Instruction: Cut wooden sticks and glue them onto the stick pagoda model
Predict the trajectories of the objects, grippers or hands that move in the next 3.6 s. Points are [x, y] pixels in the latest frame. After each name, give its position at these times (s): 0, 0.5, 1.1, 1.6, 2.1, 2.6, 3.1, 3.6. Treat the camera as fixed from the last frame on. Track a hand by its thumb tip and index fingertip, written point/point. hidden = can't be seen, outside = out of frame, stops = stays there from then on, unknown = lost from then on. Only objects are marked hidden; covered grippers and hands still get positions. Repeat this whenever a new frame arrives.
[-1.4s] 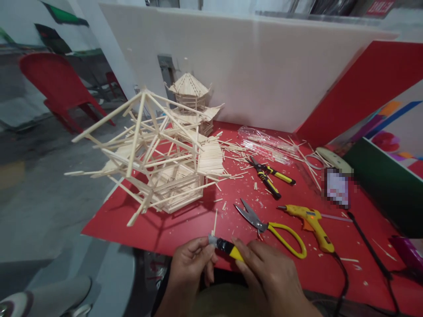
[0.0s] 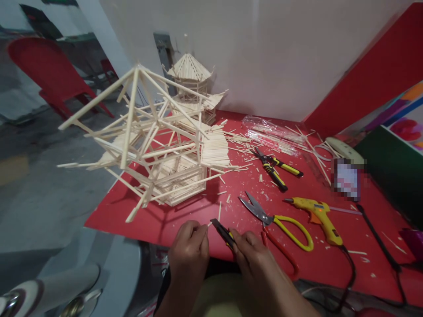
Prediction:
yellow and black utility knife: [227, 237] [225, 237] [226, 239] [227, 240] [224, 239] [223, 239] stops
right hand: [239, 246]/[227, 230] [237, 246]/[227, 230] [240, 253]/[228, 234] [241, 262]/[228, 234] [236, 256]/[225, 236] [231, 245]/[220, 236] [233, 257]/[222, 239] [234, 256]/[222, 238]

